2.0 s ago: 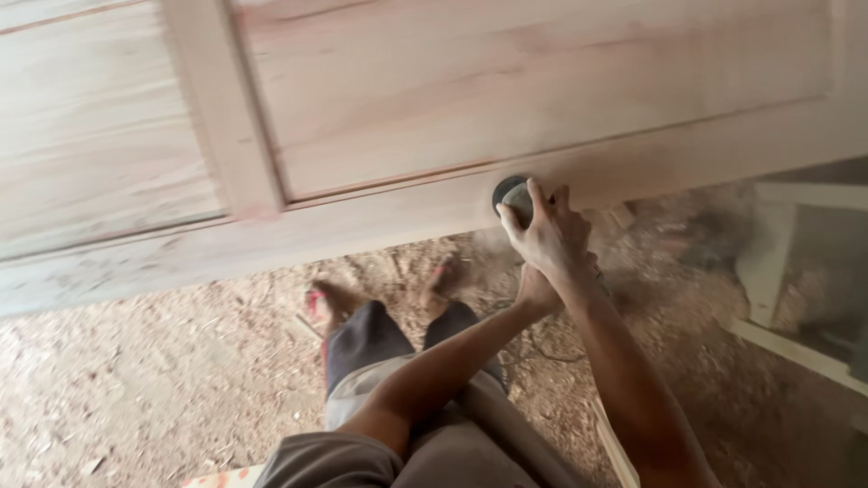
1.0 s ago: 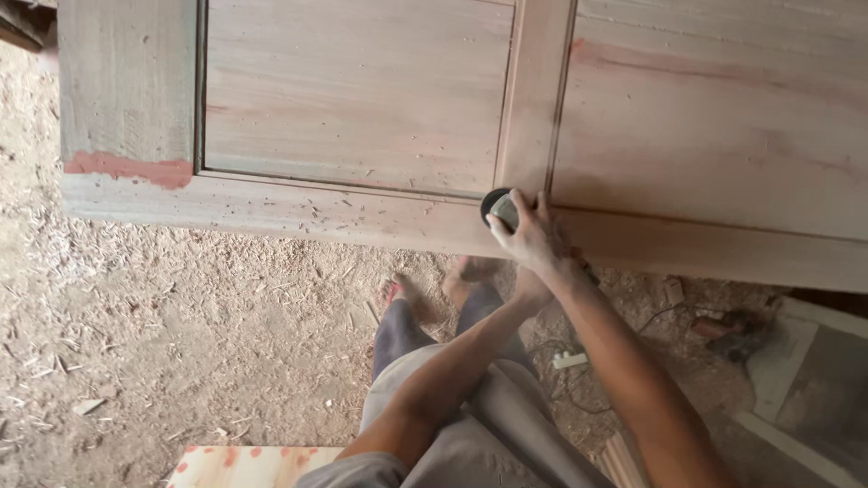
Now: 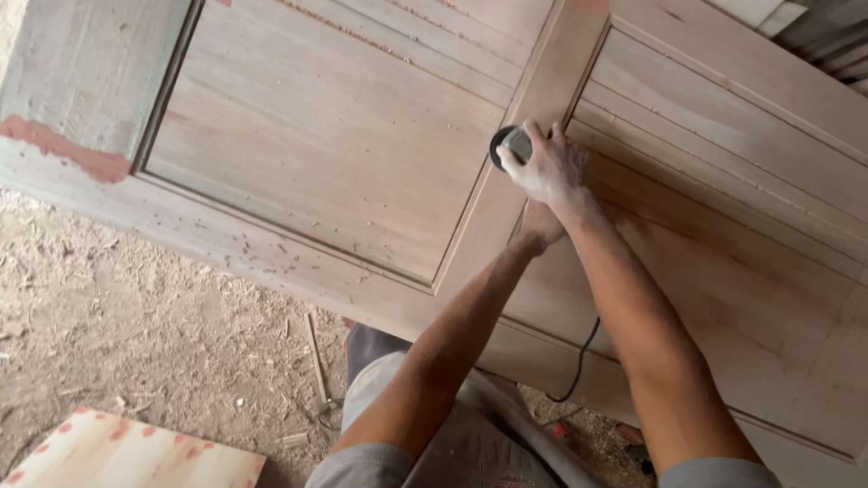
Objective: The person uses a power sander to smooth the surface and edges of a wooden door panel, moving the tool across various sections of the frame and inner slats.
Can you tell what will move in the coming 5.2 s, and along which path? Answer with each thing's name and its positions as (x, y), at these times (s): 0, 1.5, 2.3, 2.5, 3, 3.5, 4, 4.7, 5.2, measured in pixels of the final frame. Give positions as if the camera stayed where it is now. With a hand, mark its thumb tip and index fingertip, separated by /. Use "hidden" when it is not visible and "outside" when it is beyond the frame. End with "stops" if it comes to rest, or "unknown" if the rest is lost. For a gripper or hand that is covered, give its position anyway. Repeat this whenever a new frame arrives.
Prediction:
corded power sander with black disc: (523, 153) (507, 184) (503, 265) (513, 232) (535, 104) outside outside (504, 143) (498, 135)
left hand: (583, 198)/(573, 180) (575, 218)/(564, 200) (570, 296)/(562, 280) (574, 263)/(564, 249) (600, 144)/(587, 136) (668, 19)/(655, 14) outside (563, 187)/(557, 192) (562, 174)/(558, 179)
right hand: (501, 153)/(526, 122) (484, 190)/(502, 152) (475, 286)/(480, 246) (485, 246)/(494, 206) (510, 106)/(530, 71) outside outside (482, 135)/(488, 92) (471, 135)/(476, 93)

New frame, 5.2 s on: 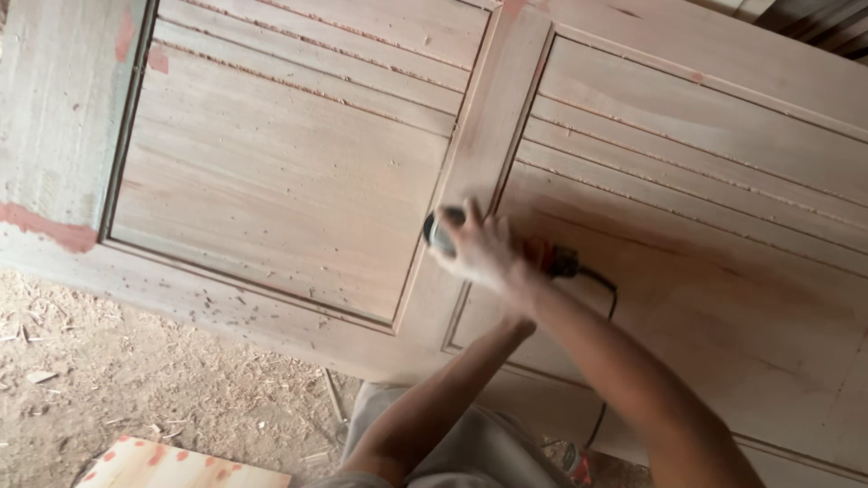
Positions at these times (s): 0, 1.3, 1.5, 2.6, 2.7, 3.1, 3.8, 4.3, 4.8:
corded power sander with black disc: (468, 237) (574, 21) (559, 81) outside outside outside outside outside (856, 40)
left hand: (540, 262)/(537, 264) (645, 60)/(615, 46) (639, 119)/(610, 93) (682, 36)/(657, 15) (724, 41)/(701, 26) (863, 56)/(824, 44) (711, 12)/outside (756, 42)/(730, 25) outside/(838, 94)
right hand: (433, 259)/(436, 213) (554, 23)/outside (534, 91)/(546, 43) outside outside outside outside outside (846, 13)/outside

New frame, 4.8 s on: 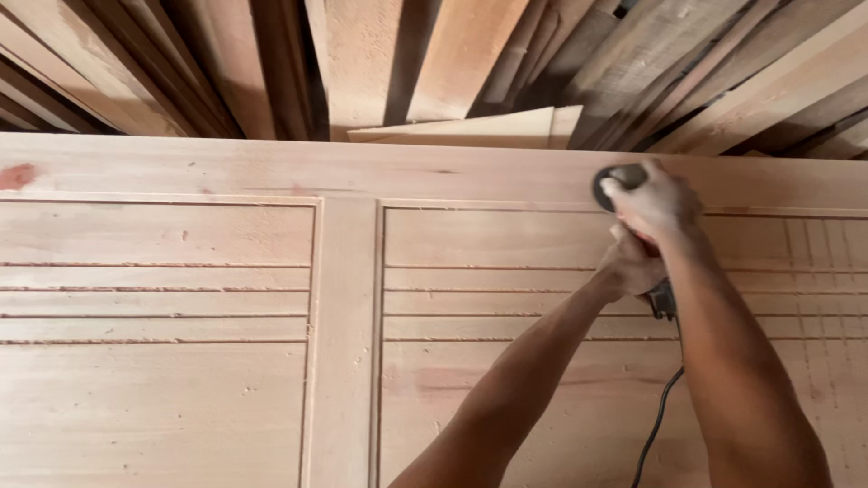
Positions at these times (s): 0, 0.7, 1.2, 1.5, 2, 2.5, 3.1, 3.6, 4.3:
corded power sander with black disc: (629, 199) (393, 166) (517, 193) (628, 216) (780, 253) (672, 215) (509, 179) (672, 191) (823, 230)
left hand: (681, 254)/(645, 239) (461, 212)/(451, 198) (582, 242)/(577, 229) (692, 262)/(687, 263) (847, 317)/(818, 298) (723, 278)/(706, 264) (569, 216)/(564, 208) (737, 237)/(720, 225) outside/(842, 272)
right hand: (604, 185)/(635, 173) (371, 169)/(397, 148) (492, 194)/(514, 158) (606, 214)/(623, 184) (772, 254)/(793, 235) (666, 218)/(684, 201) (496, 182)/(509, 150) (664, 188)/(676, 172) (834, 226)/(843, 212)

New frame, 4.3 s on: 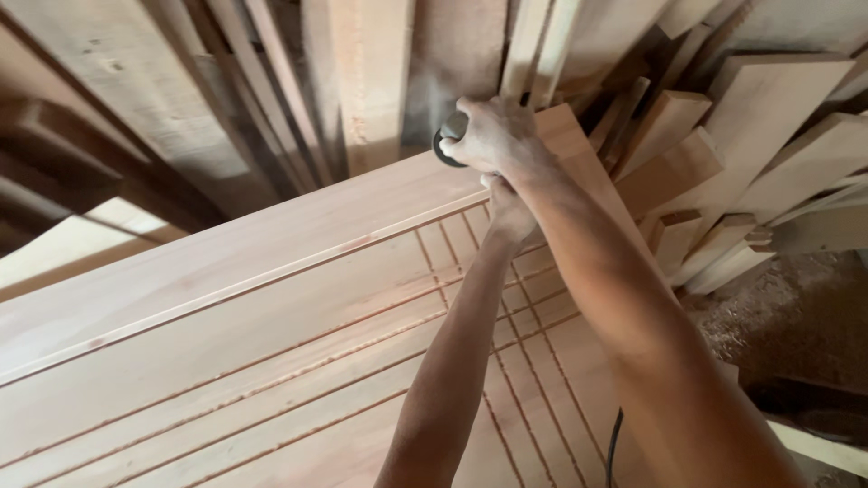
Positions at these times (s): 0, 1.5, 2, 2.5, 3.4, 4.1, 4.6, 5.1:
corded power sander with black disc: (464, 141) (417, 193) (240, 236) outside outside outside (165, 456) (499, 364)
left hand: (549, 175)/(531, 161) (504, 226)/(498, 211) (341, 260)/(329, 245) (82, 334)/(101, 317) outside/(64, 479) outside outside/(274, 460) (592, 452)/(572, 404)
right hand: (446, 143)/(463, 114) (397, 198)/(416, 166) (204, 250)/(228, 204) outside outside outside (141, 487)/(158, 412) (475, 379)/(511, 327)

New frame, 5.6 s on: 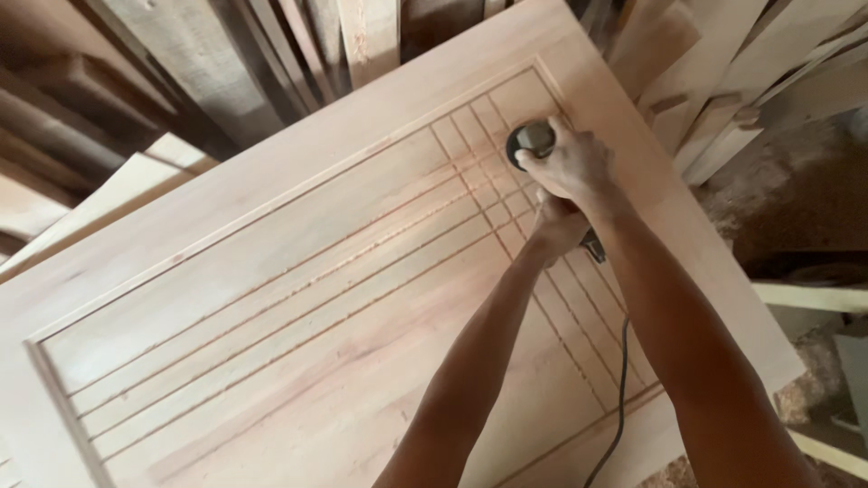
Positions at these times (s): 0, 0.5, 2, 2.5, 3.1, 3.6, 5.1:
corded power sander with black disc: (541, 156) (253, 275) (438, 252) (580, 225) (326, 340) (229, 399) (721, 285)
left hand: (599, 204)/(593, 190) (344, 293)/(327, 275) (519, 290)/(515, 281) (639, 286)/(628, 288) (403, 370)/(402, 351) (309, 412)/(313, 392) (797, 355)/(746, 313)
right hand: (520, 157)/(550, 119) (235, 299)/(248, 252) (426, 265)/(437, 219) (555, 228)/(591, 191) (307, 360)/(315, 305) (217, 430)/(218, 369) (701, 296)/(740, 256)

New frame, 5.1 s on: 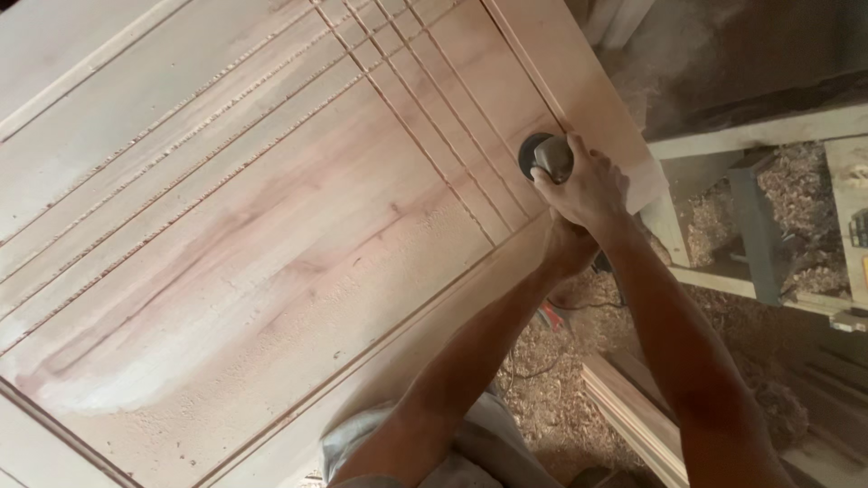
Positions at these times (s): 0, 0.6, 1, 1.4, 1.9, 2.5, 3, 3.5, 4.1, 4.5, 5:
corded power sander with black disc: (555, 165) (522, 199) (435, 265) (534, 193) (573, 171) (405, 309) (439, 254) (315, 358) (233, 417) (205, 436) (174, 459)
left hand: (617, 223)/(583, 191) (592, 260)/(560, 225) (523, 303)/(495, 274) (610, 240)/(582, 216) (637, 223)/(615, 208) (507, 320)/(491, 304) (536, 305)/(520, 286) (403, 374)/(396, 356) (319, 435)/(312, 410) (292, 451)/(286, 425) (270, 454)/(276, 435)
right hand: (535, 179)/(571, 133) (507, 213)/(538, 171) (427, 295)/(426, 242) (520, 213)/(538, 166) (563, 187)/(586, 138) (389, 338)/(385, 289) (428, 282)/(443, 250) (302, 392)/(300, 332) (224, 448)/(209, 397) (195, 471)/(177, 420) outside/(141, 447)

